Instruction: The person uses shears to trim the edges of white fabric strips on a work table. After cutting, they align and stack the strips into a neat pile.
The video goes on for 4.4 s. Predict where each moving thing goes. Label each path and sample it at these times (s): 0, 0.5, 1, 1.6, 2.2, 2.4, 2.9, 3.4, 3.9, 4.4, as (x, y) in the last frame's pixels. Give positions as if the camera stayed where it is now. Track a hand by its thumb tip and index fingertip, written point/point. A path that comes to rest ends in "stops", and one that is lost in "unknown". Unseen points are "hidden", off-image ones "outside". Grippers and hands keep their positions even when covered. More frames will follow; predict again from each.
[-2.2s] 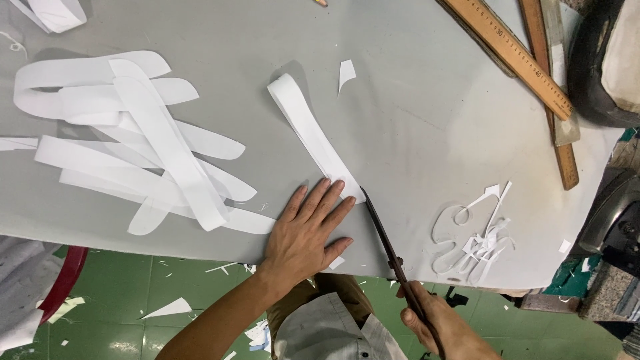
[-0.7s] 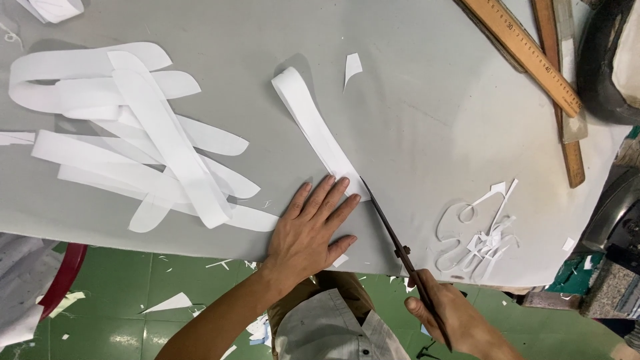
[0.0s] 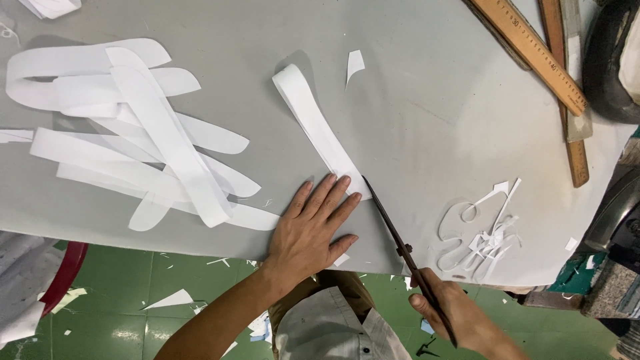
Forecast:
large dark tailor's shears: (405, 253) (405, 250) (422, 209) (389, 147) (388, 146) (388, 146) (389, 146) (401, 141) (394, 144) (390, 147)
left hand: (358, 235)/(360, 192) (357, 235)/(359, 192) (359, 233)/(361, 186) (355, 227)/(363, 186) (354, 226)/(363, 185) (349, 218)/(351, 174) (345, 217)/(345, 172) (357, 232)/(359, 189) stops
right hand: (410, 296)/(413, 293) (412, 291)/(415, 289) (409, 253)/(417, 241) (365, 192)/(392, 185) (365, 194)/(392, 185) (365, 193)/(393, 185) (365, 194)/(393, 183) (380, 183)/(398, 182) (371, 189)/(395, 183) (363, 195)/(394, 183)

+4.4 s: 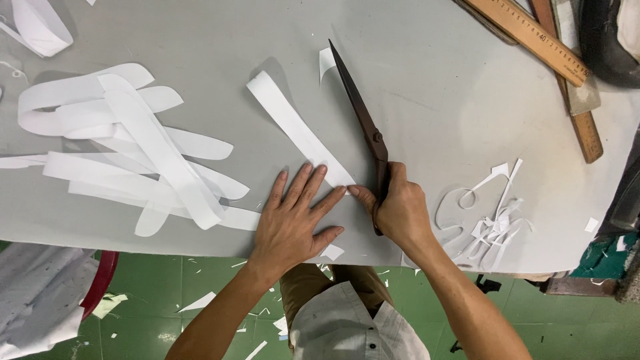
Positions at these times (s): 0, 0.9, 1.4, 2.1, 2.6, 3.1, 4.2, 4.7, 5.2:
large dark tailor's shears: (376, 140) (375, 139) (405, 250) (396, 260) (396, 256) (398, 256) (399, 249) (400, 248) (398, 243)
left hand: (346, 227)/(347, 185) (349, 233)/(348, 190) (345, 230)/(343, 191) (345, 230)/(343, 189) (344, 230)/(342, 190) (344, 230)/(342, 192) (343, 231)/(340, 190) (343, 231)/(340, 189) (343, 231)/(334, 186)
right hand: (352, 190)/(385, 176) (353, 189)/(384, 176) (407, 301)/(409, 283) (399, 303)/(394, 302) (396, 301)/(397, 289) (402, 298)/(407, 294) (401, 294)/(408, 284) (405, 291)/(415, 292) (406, 290)/(409, 283)

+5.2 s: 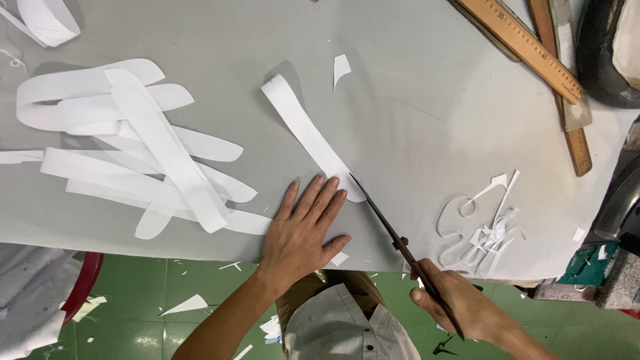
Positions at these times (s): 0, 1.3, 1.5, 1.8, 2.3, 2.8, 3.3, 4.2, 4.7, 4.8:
large dark tailor's shears: (402, 246) (403, 245) (405, 243) (393, 230) (390, 226) (383, 219) (433, 189) (444, 179) stops
white fabric strip with pencil marks: (311, 138) (311, 139) (312, 138) (311, 140) (312, 139) (312, 140) (313, 140) (297, 151) (303, 152) (303, 153)
left hand: (352, 233)/(344, 189) (351, 237)/(343, 189) (348, 225)/(334, 175) (348, 223)/(333, 173) (347, 222)/(333, 172) (347, 221)/(330, 172) (348, 219)/(331, 173) (331, 191)/(339, 195) (369, 230)/(355, 180) (371, 232)/(361, 184)
right hand: (411, 292)/(412, 286) (416, 290)/(412, 285) (418, 286)/(420, 290) (405, 276)/(407, 272) (400, 266)/(410, 272) (393, 262)/(399, 261) (419, 230)/(418, 233) (419, 215)/(438, 216) stops

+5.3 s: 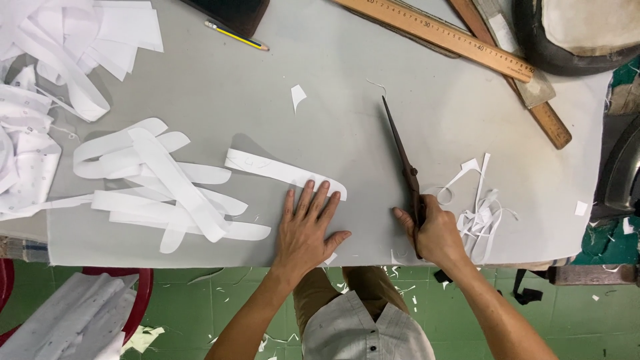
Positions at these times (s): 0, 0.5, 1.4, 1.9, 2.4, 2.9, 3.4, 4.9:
large dark tailor's shears: (411, 175) (411, 173) (383, 86) (383, 86) (383, 86) (383, 86) (376, 83) (367, 56)
white fabric strip with pencil marks: (285, 173) (284, 173) (216, 91) (238, 85) (341, 130) (405, 105) (336, 6) (336, 6)
white fabric strip: (177, 185) (177, 185) (177, 185) (177, 185) (177, 185) (177, 185) (177, 185) (289, 179)
bunch of thin white fabric trimmings: (477, 216) (477, 216) (477, 216) (477, 216) (516, 226) outside hidden hidden
left hand: (353, 232)/(340, 193) (327, 206)/(320, 180) (204, 56)/(209, 72) (249, 87)/(252, 82) (349, 138)/(350, 133) (438, 110)/(434, 115) (336, 181)/(325, 145) (156, 139)/(177, 133)
right hand: (393, 211)/(414, 209) (394, 214)/(417, 203) (240, 95)/(263, 69) (494, 305)/(513, 317) (466, 170)/(483, 155) (521, 190)/(542, 176) (374, 142)/(383, 114) (375, 217)/(372, 203)

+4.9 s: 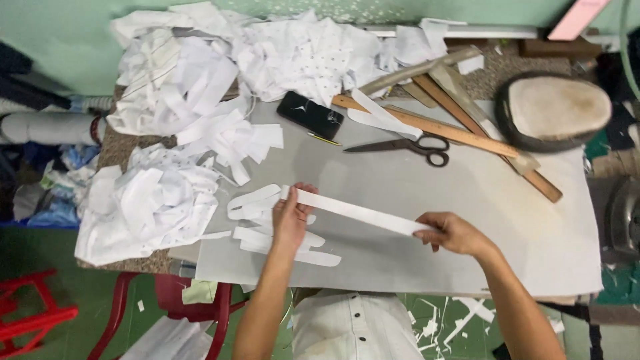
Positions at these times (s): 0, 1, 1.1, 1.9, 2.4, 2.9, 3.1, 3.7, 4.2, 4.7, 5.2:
white fabric strip: (360, 213) (355, 187) stops
white fabric strip: (292, 219) (292, 219) (292, 219) (369, 190) (354, 192) stops
white fabric strip: (255, 238) (255, 238) (255, 238) (255, 238) (269, 238) (288, 224) (323, 213) (351, 207) (334, 235) (355, 214) (355, 214)
white fabric strip: (312, 257) (312, 257) (312, 257) (312, 257) (312, 257) (312, 257) (312, 257) (312, 257) (312, 257) (294, 253) (331, 244)
white fabric strip: (248, 202) (248, 202) (248, 202) (248, 202) (261, 190) (249, 199) stops
left hand: (293, 187)/(302, 185) (276, 236)/(271, 228) (306, 254)/(290, 221) (301, 179)/(295, 184) (260, 196)/(252, 188) (293, 223)/(302, 220) (348, 225)/(353, 241) (308, 220)/(298, 224) (302, 230)/(297, 228) (292, 235)/(289, 228) (309, 256)/(312, 256)
right hand: (417, 236)/(415, 229) (306, 238)/(311, 233) (305, 240)/(316, 240) (447, 204)/(444, 207) (289, 242)/(284, 231) (307, 245)/(308, 247) (363, 225)/(332, 238) (438, 224)/(431, 225) (354, 253)/(358, 243) (347, 252)/(346, 247) (368, 243)/(368, 239)

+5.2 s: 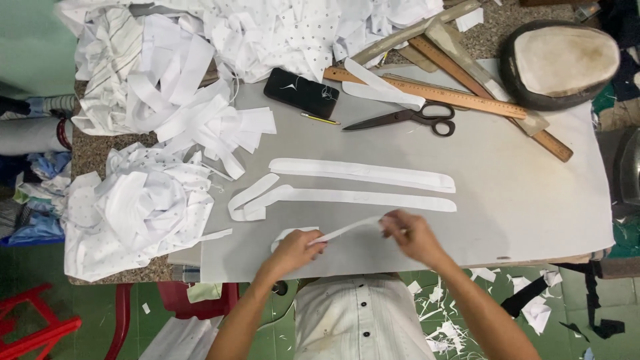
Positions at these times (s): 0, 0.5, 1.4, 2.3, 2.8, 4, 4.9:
white fabric strip with pencil marks: (382, 89) (382, 89) (382, 89) (382, 89) (382, 121) (363, 154) (353, 146)
white fabric strip: (342, 230) (363, 197) (324, 197) stops
white fabric strip: (250, 194) (250, 194) (360, 206) (358, 195) (358, 195) (358, 195) (362, 175)
left hand: (323, 248)/(325, 247) (298, 191)/(291, 182) (337, 227)/(332, 229) (322, 167)/(319, 158) (382, 155)/(380, 133) (292, 135)/(283, 129) (335, 195)/(344, 183)
right hand: (384, 226)/(382, 222) (441, 202)/(459, 189) (387, 187)/(381, 185) (409, 105)/(415, 85) (382, 123)/(382, 111) (435, 155)/(459, 138) (396, 143)/(377, 144)

